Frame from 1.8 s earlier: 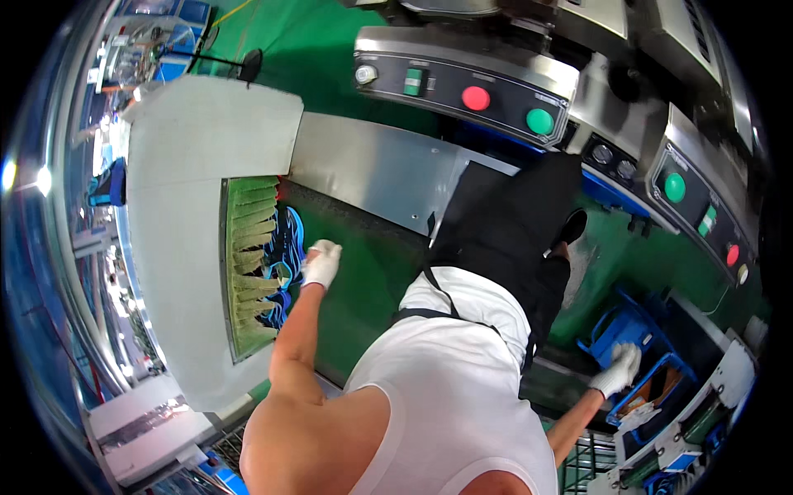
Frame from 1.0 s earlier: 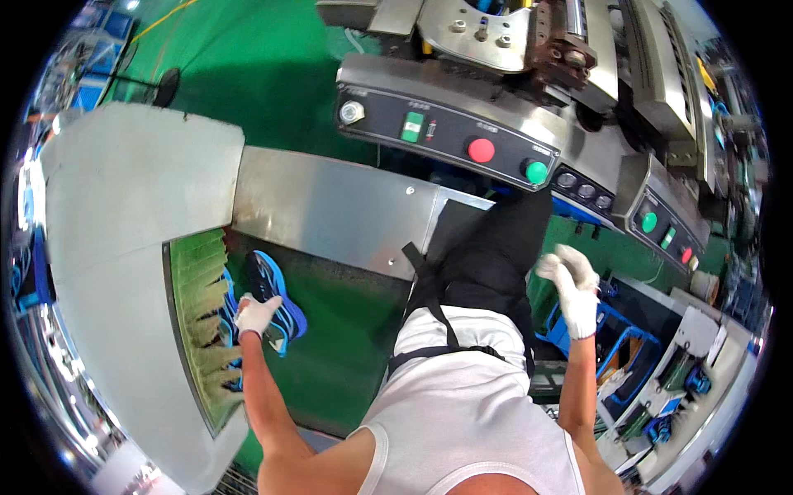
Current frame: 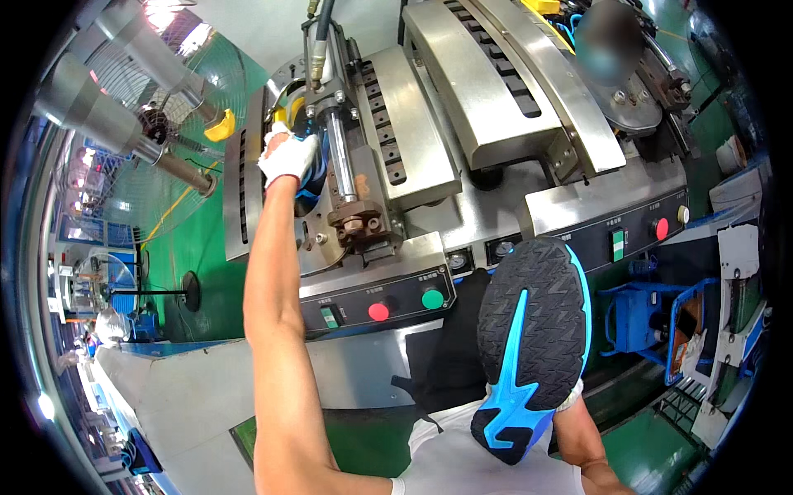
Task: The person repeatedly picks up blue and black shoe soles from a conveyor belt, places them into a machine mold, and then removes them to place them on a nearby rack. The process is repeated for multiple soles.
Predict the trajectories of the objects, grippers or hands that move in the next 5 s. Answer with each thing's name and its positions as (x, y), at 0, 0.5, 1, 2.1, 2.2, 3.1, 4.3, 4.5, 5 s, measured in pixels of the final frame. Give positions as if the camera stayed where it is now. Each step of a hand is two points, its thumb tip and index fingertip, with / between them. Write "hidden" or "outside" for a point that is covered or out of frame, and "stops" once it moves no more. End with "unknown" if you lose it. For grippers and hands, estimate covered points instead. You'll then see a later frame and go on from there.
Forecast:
blue and black sneaker: (530, 344) (498, 315) (275, 159) (282, 144) stops
blue and black sneaker: (305, 158) (225, 238) (316, 382) (340, 384) (338, 386) (613, 362) hidden hidden hidden
left hand: (315, 135)/(281, 126) (215, 258)/(184, 240) (323, 394)/(303, 390) (343, 393)/(327, 385) (337, 390)/(330, 385) (569, 400)/(588, 373) (452, 370)/(447, 360) (378, 407)/(378, 405) outside
right hand: (543, 369)/(524, 332) (538, 376)/(520, 326) (274, 156)/(279, 146) (410, 324)/(399, 285) (423, 309)/(411, 277) (606, 397)/(608, 391) (654, 319)/(660, 309) (588, 316)/(594, 295) (569, 292)/(571, 267)

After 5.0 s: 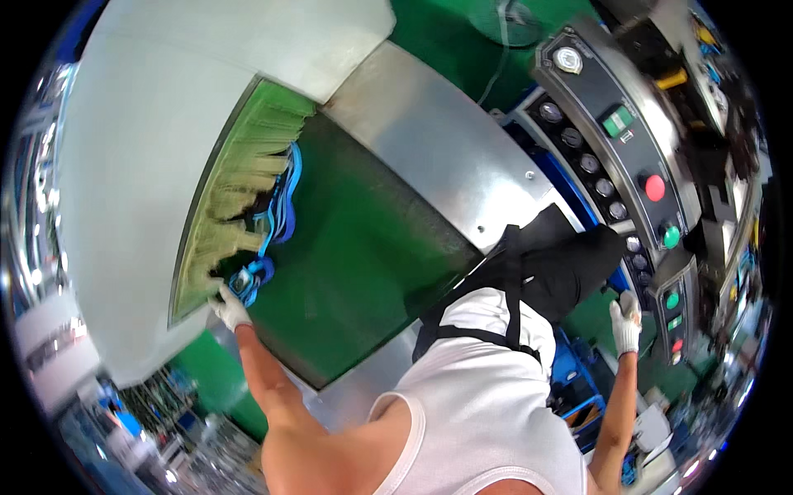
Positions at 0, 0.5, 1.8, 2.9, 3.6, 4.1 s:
blue and black sneaker: (248, 280) (261, 276) (627, 339) (652, 370) (729, 246) (727, 234)
blue and black sneaker: (750, 260) (750, 260) (750, 260) (749, 308) (604, 279) (583, 271)
left hand: (223, 281)/(216, 291) (244, 277)/(238, 274) (699, 346)/(723, 334) unknown
right hand: (615, 306)/(627, 295) (602, 314)/(615, 305) (595, 343)/(589, 336) (628, 391)/(627, 378) (735, 250)/(734, 256) (731, 236)/(729, 242)

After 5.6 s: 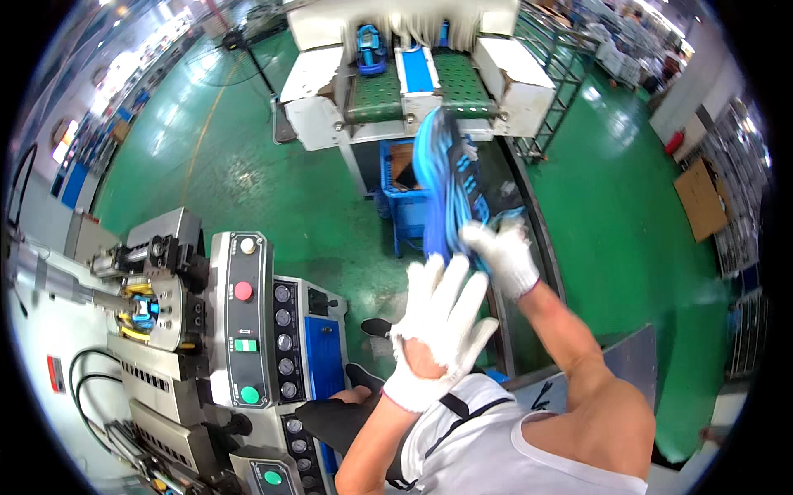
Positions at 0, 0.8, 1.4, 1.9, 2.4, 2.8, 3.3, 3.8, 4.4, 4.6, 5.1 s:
blue and black sneaker: (197, 489) (197, 489) (197, 489) (197, 489) (197, 489) (197, 489) (204, 485) outside outside outside outside
blue and black sneaker: hidden outside outside outside outside (278, 444) (310, 418) (243, 485) (196, 488) (198, 481) (199, 483)
left hand: (478, 324)/(468, 278) (375, 413)/(361, 408) outside outside outside outside (183, 477)/(179, 487) outside outside outside outside
right hand: (457, 236)/(463, 220) (448, 54)/(449, 44) (366, 318)/(356, 305) (343, 370)/(326, 362) (338, 481)/(352, 486) (319, 403)/(316, 411) (355, 388)/(354, 386) (288, 450)/(286, 442) (185, 478)/(181, 469) (190, 476)/(180, 463) (191, 480)/(182, 465)

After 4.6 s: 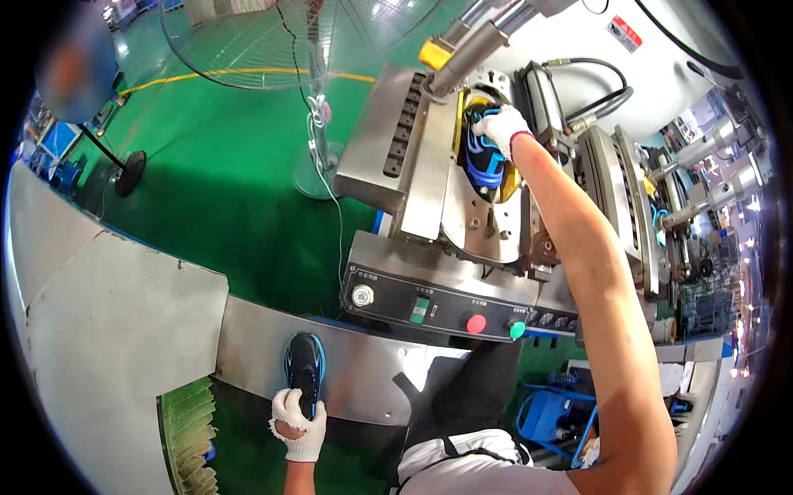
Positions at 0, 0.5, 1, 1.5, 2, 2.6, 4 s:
blue and black sneaker: (305, 374) (304, 376) (305, 372) (343, 390) (456, 393) (568, 449) hidden
blue and black sneaker: (484, 148) (483, 149) (492, 148) (518, 154) stops
left hand: (319, 404)/(297, 392) (312, 408)/(293, 395) (318, 395)/(296, 383) (352, 395)/(342, 383) (506, 420)/(503, 406) (527, 430)/(535, 417) (327, 435)/(319, 430)
right hand: (475, 128)/(484, 121) (473, 128)/(484, 123) (473, 137)/(484, 136) (475, 343)/(492, 301) (482, 429)/(489, 391) (564, 471)/(568, 461) (580, 408)/(586, 398)

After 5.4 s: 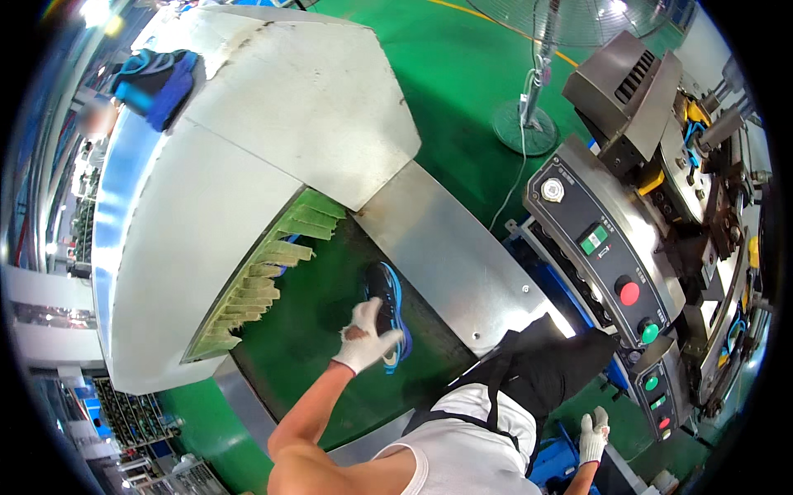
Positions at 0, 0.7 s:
blue and black sneaker: (388, 316) (463, 317)
left hand: (399, 335)/(375, 301) (483, 316)/(473, 312)
right hand: (588, 419)/(599, 409) (466, 351)/(484, 313)

